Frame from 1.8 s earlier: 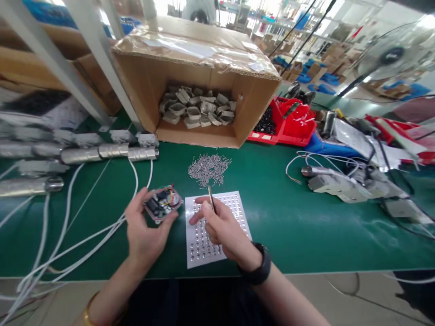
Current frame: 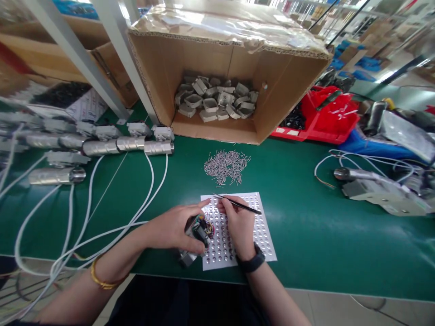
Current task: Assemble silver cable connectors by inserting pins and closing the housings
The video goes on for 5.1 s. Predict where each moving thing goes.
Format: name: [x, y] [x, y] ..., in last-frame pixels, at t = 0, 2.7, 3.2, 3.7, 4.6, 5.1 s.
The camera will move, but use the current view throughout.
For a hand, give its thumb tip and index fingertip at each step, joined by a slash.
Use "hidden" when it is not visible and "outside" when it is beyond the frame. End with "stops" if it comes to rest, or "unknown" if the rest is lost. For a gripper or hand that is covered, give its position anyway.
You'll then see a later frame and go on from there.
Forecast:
silver cylindrical connector with white cable: [195, 237] [189, 203] stops
black tweezers: [239, 205] hidden [227, 203] stops
left hand: [207, 254]/[212, 220] [201, 225]/[183, 185] [198, 219]/[185, 185] [194, 221]/[186, 185] [194, 220]/[182, 183] [190, 217]/[184, 204]

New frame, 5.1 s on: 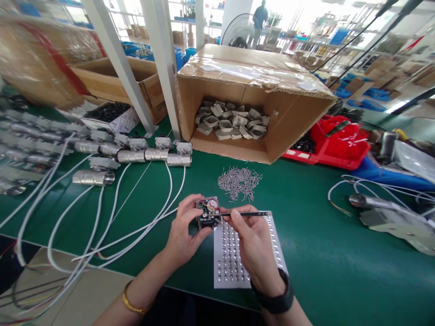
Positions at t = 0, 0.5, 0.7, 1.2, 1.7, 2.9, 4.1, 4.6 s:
black tweezers: [244, 214] [245, 206] [233, 204] [247, 174] [231, 126] hidden [213, 198] [235, 209]
grey housing cover: hidden hidden hidden hidden hidden [223, 195] [209, 207] [212, 207]
left hand: [209, 226]/[205, 212] [208, 226]/[203, 208] [210, 224]/[198, 193] [208, 219]/[204, 198] [208, 217]/[204, 193] [213, 221]/[202, 198] [207, 218]/[198, 198] [212, 219]/[207, 192]
right hand: [232, 208]/[233, 212] [234, 207]/[232, 208] [219, 201]/[216, 204] [233, 170]/[231, 181] [228, 128]/[229, 130] [223, 190]/[217, 187] [202, 214]/[204, 189] [212, 214]/[219, 192]

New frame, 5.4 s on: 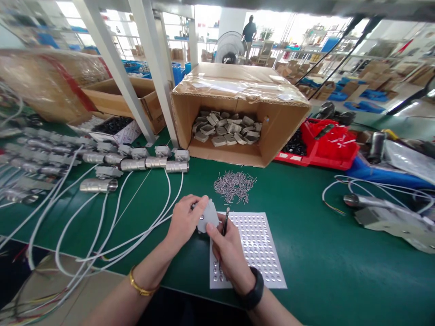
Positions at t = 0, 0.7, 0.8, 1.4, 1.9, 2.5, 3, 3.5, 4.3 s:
silver cylindrical connector with white cable: [204, 220] [204, 221] [203, 221] [224, 218] [222, 229] [223, 228] [223, 228] [224, 229] [223, 222]
black tweezers: [225, 225] [223, 225] [222, 225] [233, 243] hidden hidden [251, 209] [239, 218] [261, 185]
grey housing cover: [208, 216] [204, 216] [202, 216] [224, 241] hidden hidden hidden hidden hidden
left hand: [207, 197]/[207, 210] [196, 200]/[202, 208] [193, 201]/[201, 207] [213, 239]/[217, 236] [204, 247]/[212, 242] [225, 173]/[221, 172] [198, 172]/[202, 170] [193, 221]/[196, 215] [212, 219]/[213, 223]
right hand: [208, 224]/[209, 216] [203, 225]/[207, 213] [201, 224]/[206, 211] [237, 241]/[224, 233] [243, 195]/[247, 180] [251, 188]/[249, 189] [241, 213]/[239, 212] [236, 222]/[233, 224] [261, 189]/[259, 187]

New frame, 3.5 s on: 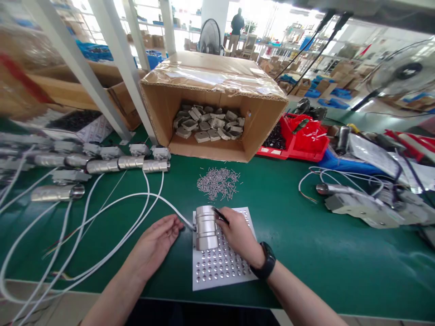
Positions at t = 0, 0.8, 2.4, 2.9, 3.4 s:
black tweezers: [222, 216] [244, 179] hidden hidden hidden
left hand: [174, 223]/[176, 216] [194, 219]/[196, 223] [193, 233]/[200, 227] [165, 230]/[162, 219] [164, 215]/[166, 205]
right hand: [218, 219]/[215, 223] [243, 184]/[242, 182] unknown

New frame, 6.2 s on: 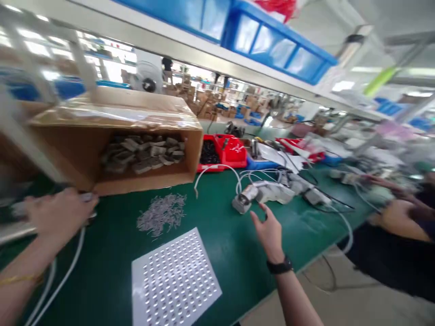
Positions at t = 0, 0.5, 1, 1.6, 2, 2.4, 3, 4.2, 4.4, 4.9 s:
silver cylindrical connector with white cable: [87, 239] [104, 266] [124, 297] [130, 285] outside outside outside [120, 279] [121, 274] [123, 275]
black tweezers: hidden hidden hidden hidden [184, 264] [175, 250] [175, 250] [161, 256] [147, 260] [147, 261]
right hand: [251, 211]/[256, 206] [119, 294]/[142, 243] outside/[119, 271] [142, 269]/[138, 277] [186, 248]/[172, 268] [157, 253]/[160, 256] [155, 254]/[162, 257] [154, 255]/[156, 257] [138, 260]/[141, 264] [135, 263]/[138, 266]

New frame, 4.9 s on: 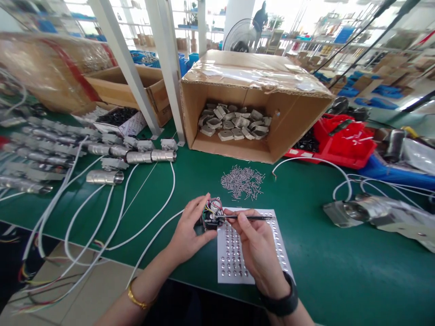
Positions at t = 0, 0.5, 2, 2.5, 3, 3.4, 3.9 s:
silver cylindrical connector with white cable: [212, 214] [212, 214] [205, 213] [209, 203] [209, 203] [208, 208] [208, 210]
black tweezers: [249, 217] [249, 215] [214, 194] [233, 139] [227, 137] [255, 219] [269, 217]
grey housing cover: hidden hidden hidden hidden [226, 142] [253, 225] [256, 214]
left hand: [217, 230]/[210, 196] [219, 231]/[210, 196] [216, 221]/[204, 192] [211, 212]/[209, 193] [213, 215]/[207, 190] [217, 221]/[201, 188] [215, 225]/[199, 204]
right hand: [240, 213]/[239, 217] [237, 212]/[237, 215] [205, 200]/[200, 196] [230, 143]/[228, 141] [226, 150]/[230, 141] [264, 238]/[252, 208] [245, 228]/[251, 198]

